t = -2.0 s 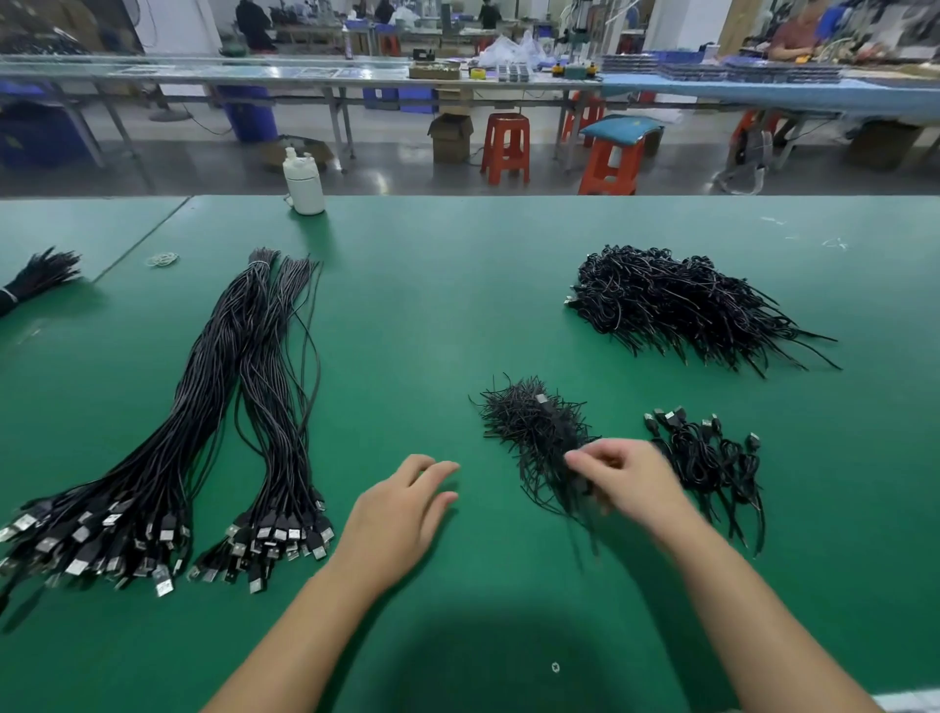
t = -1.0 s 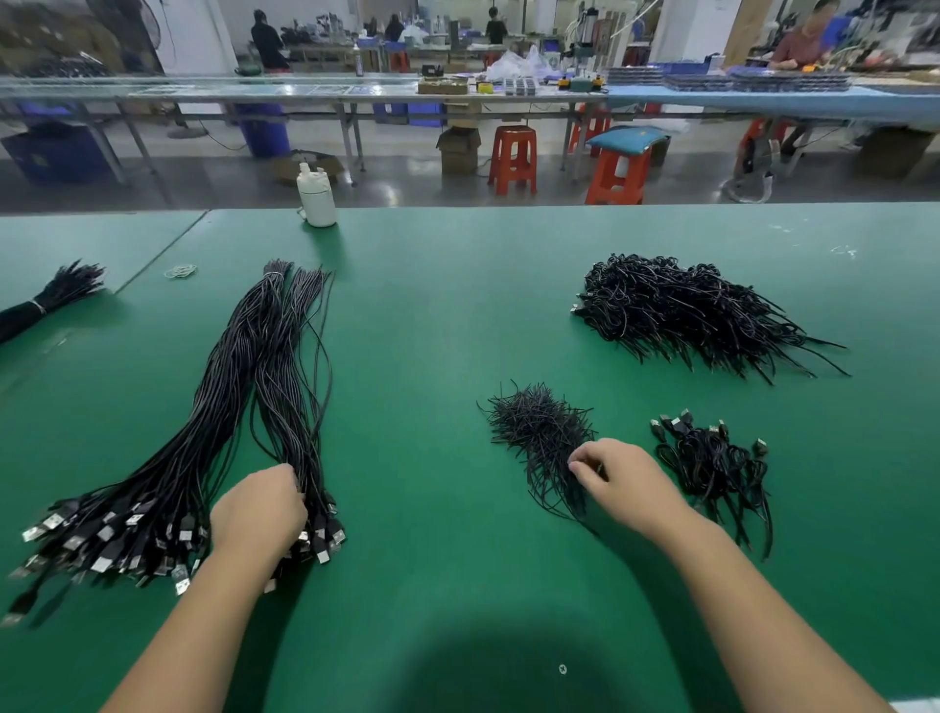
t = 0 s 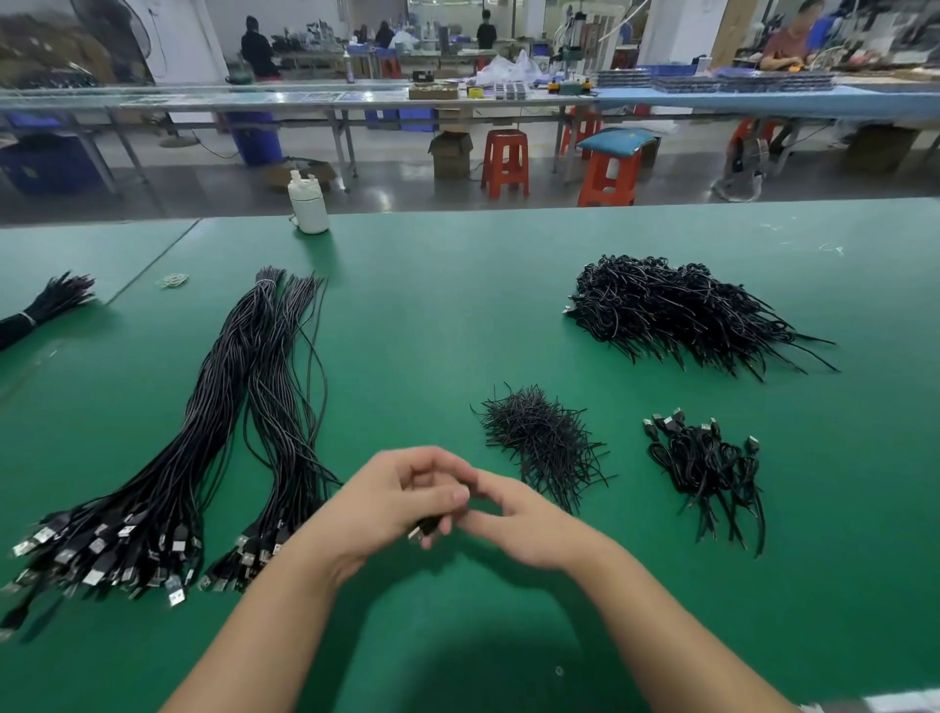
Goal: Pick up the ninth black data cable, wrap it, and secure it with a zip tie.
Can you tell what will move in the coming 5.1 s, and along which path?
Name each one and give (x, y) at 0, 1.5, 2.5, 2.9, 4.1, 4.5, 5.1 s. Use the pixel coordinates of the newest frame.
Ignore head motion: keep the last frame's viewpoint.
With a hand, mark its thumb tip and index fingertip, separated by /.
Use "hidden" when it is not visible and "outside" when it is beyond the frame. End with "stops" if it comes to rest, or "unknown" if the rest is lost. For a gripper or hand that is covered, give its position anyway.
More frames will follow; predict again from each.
black USB data cable: (427, 526) (445, 550) (456, 504) (427, 478) (441, 493) (451, 503) (453, 492)
left hand: (467, 499)/(471, 487) (403, 400)/(437, 436) (459, 511)/(470, 545) (415, 423)/(446, 425) (443, 451)/(471, 467) (464, 471)/(494, 497) (478, 494)/(457, 507)
right hand: (449, 515)/(425, 494) (478, 478)/(493, 516) (462, 488)/(474, 524) (449, 505)/(463, 544) (442, 523)/(441, 485) (436, 538)/(460, 480) (471, 523)/(470, 527)

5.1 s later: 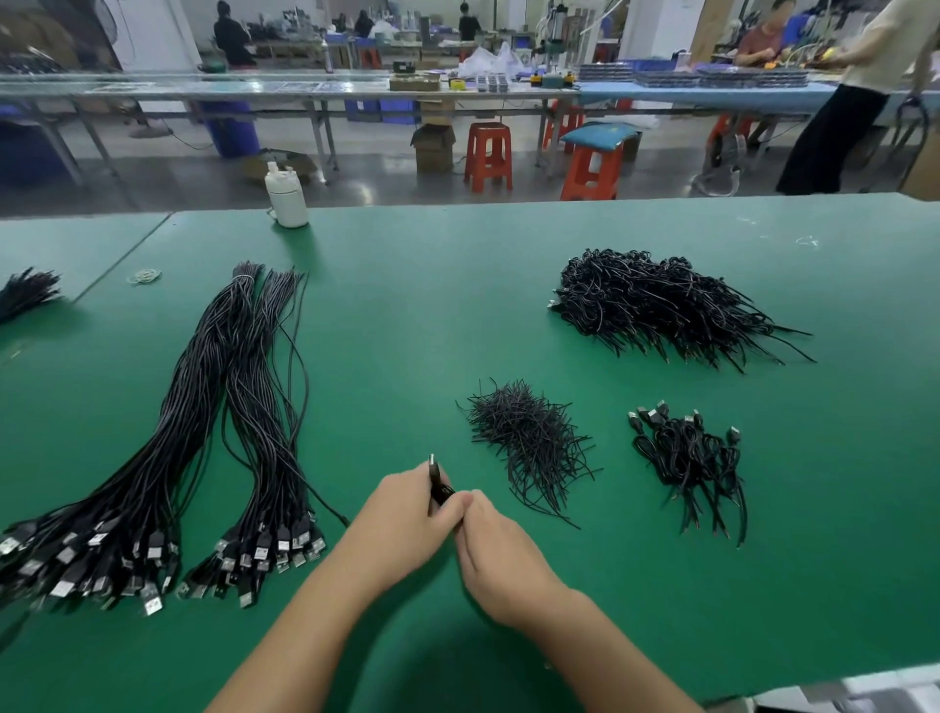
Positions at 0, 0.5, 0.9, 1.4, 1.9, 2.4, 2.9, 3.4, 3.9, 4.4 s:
black USB data cable: (439, 490) (469, 481) (558, 479) (566, 480) (551, 476) (511, 467) (505, 468) (471, 482) (481, 476) (472, 478)
black twist tie: hidden hidden hidden (538, 501) (488, 483) (491, 496) (496, 503) (464, 495) (480, 499) (478, 496)
left hand: (465, 491)/(444, 505) (487, 485)/(482, 507) (516, 480)/(517, 475) (539, 488)/(535, 492) (483, 496)/(480, 502) (485, 503)/(484, 514) (485, 512)/(493, 521) (459, 487)/(460, 501) (477, 499)/(486, 510) (447, 556)/(453, 535)
right hand: (459, 520)/(458, 524) (483, 512)/(483, 518) (557, 498)/(562, 522) (562, 496)/(568, 521) (545, 492)/(537, 510) (506, 487)/(504, 511) (506, 486)/(515, 511) (475, 496)/(472, 507) (483, 491)/(492, 515) (477, 490)/(487, 523)

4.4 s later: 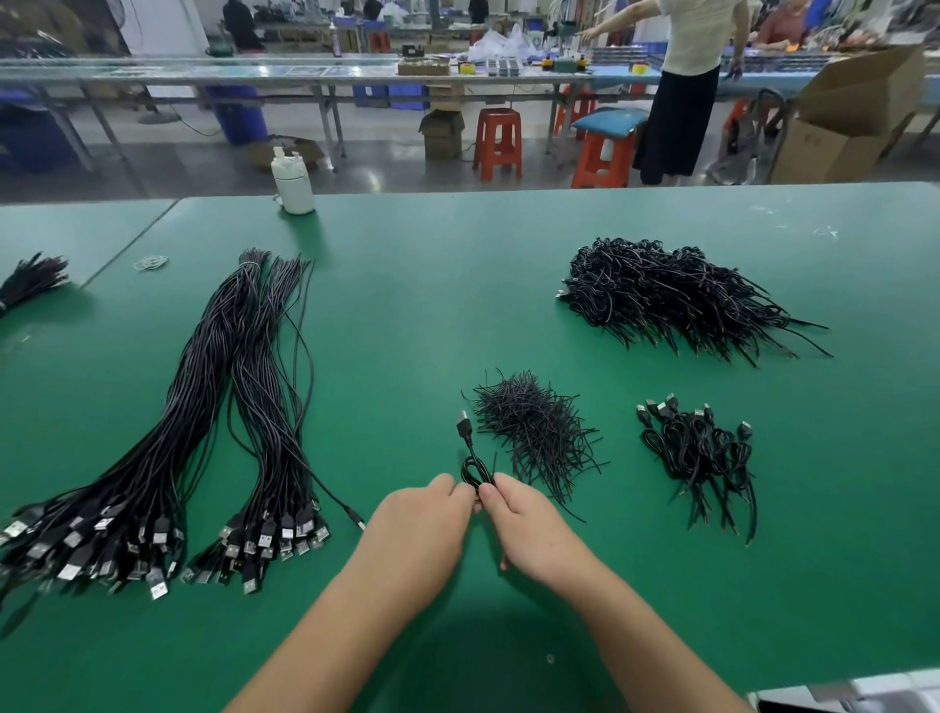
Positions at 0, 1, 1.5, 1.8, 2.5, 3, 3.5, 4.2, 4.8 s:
black USB data cable: (476, 470) (468, 507) (455, 526) (458, 528) (453, 498) (463, 474) (460, 462) (457, 483) (465, 478)
black twist tie: (482, 488) (474, 496) (466, 517) (461, 504) (451, 473) (457, 467) (456, 472) (445, 469) (461, 472)
left hand: (450, 548)/(456, 527) (468, 500)/(475, 508) (465, 501)/(467, 522) (467, 513)/(460, 529) (452, 480)/(451, 486) (449, 462)/(449, 470) (451, 472)/(453, 481) (441, 474)/(442, 482) (450, 469)/(446, 479)
right hand: (481, 482)/(490, 516) (469, 514)/(481, 521) (459, 533)/(481, 544) (453, 527)/(475, 536) (475, 480)/(456, 458) (468, 458)/(468, 448) (460, 476)/(459, 463) (473, 495)/(447, 470) (465, 467)/(464, 494)

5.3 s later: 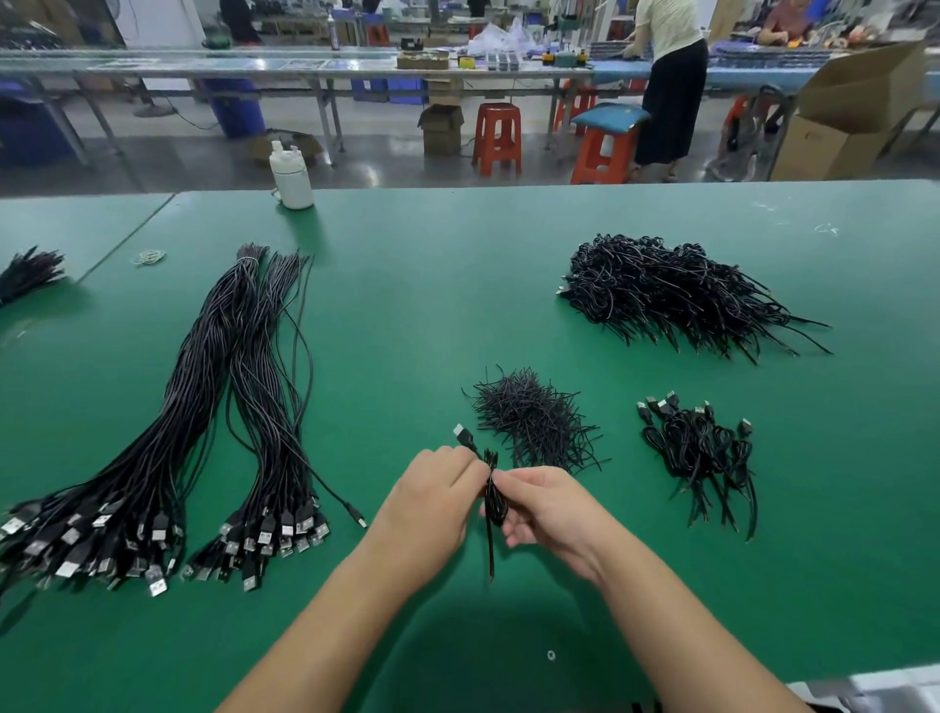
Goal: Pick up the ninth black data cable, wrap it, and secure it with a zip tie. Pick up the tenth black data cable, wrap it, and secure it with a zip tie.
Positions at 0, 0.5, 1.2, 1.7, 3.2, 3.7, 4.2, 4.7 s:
black USB data cable: (492, 492) (706, 406) hidden hidden hidden hidden hidden hidden
black USB data cable: hidden hidden hidden hidden (416, 509) (413, 453) (439, 479) (395, 441)
left hand: (468, 487)/(476, 487) (396, 508)/(401, 471) (397, 496)/(397, 499) (321, 502)/(347, 478) (405, 402)/(442, 428) (405, 424)/(435, 424) (432, 481)/(444, 523) (376, 405)/(412, 407)
right hand: (487, 476)/(475, 499) (707, 401)/(709, 425) (534, 431)/(551, 469) (466, 496)/(477, 511) (457, 451)/(471, 491) (424, 456)/(423, 492) (466, 447)/(466, 478) (435, 475)/(439, 510)

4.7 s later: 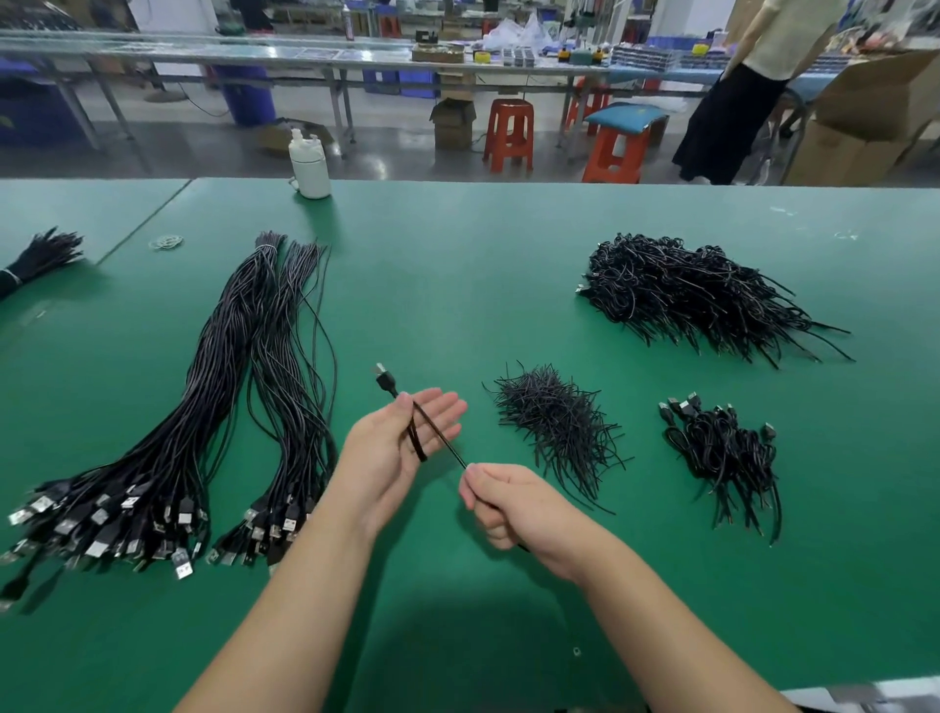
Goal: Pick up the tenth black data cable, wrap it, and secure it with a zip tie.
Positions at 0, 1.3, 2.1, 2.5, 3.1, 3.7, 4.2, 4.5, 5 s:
black USB data cable: (426, 432) (462, 459) (474, 487) (475, 461) (494, 473) (584, 477) (544, 471) (477, 448) (483, 441)
left hand: (406, 396)/(442, 399) (465, 411)/(480, 423) (486, 464)/(502, 483) (500, 457)/(461, 473) (516, 472)/(489, 491) (562, 509)/(558, 510) (468, 456)/(473, 447) (457, 452)/(466, 455) (473, 467)/(477, 465)
right hand: (466, 468)/(472, 502) (442, 476)/(440, 448) (461, 513)/(469, 497) (490, 487)/(494, 501) (500, 497)/(485, 522) (580, 494)/(571, 513) (546, 487)/(547, 510) (482, 457)/(481, 479) (484, 442)/(489, 470)

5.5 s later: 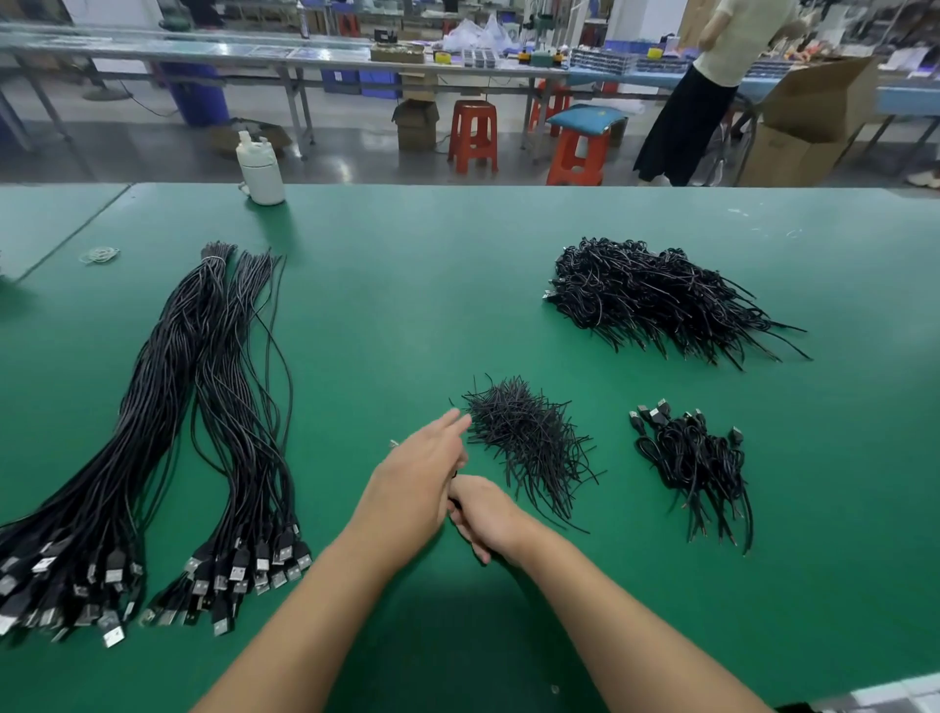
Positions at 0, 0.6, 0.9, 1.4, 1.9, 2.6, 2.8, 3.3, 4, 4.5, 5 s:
black USB data cable: (454, 492) (458, 497) (445, 493) (431, 506) (423, 496) (418, 498) (417, 498) (413, 500) (434, 497) (428, 502) (439, 494)
black twist tie: (463, 467) (463, 467) (453, 480) (436, 500) (441, 491) hidden hidden hidden (419, 489) (418, 503) (432, 493)
left hand: (435, 464)/(462, 439) (444, 482)/(446, 487) (440, 478)/(443, 485) (436, 486)/(430, 494) (429, 501)/(444, 503) (414, 502)/(422, 507) (415, 509)/(421, 518) (408, 493)/(407, 497) (428, 498)/(417, 496) (431, 517)/(414, 512) (426, 499)/(421, 503)
right hand: (454, 489)/(457, 508) (454, 489)/(459, 504) (444, 508)/(453, 516) (434, 512)/(445, 528) (437, 507)/(450, 528) (431, 520)/(439, 531) (429, 524)/(438, 535) (444, 503)/(444, 480) (453, 511)/(427, 480) (433, 510)/(432, 495) (442, 491)/(435, 522)

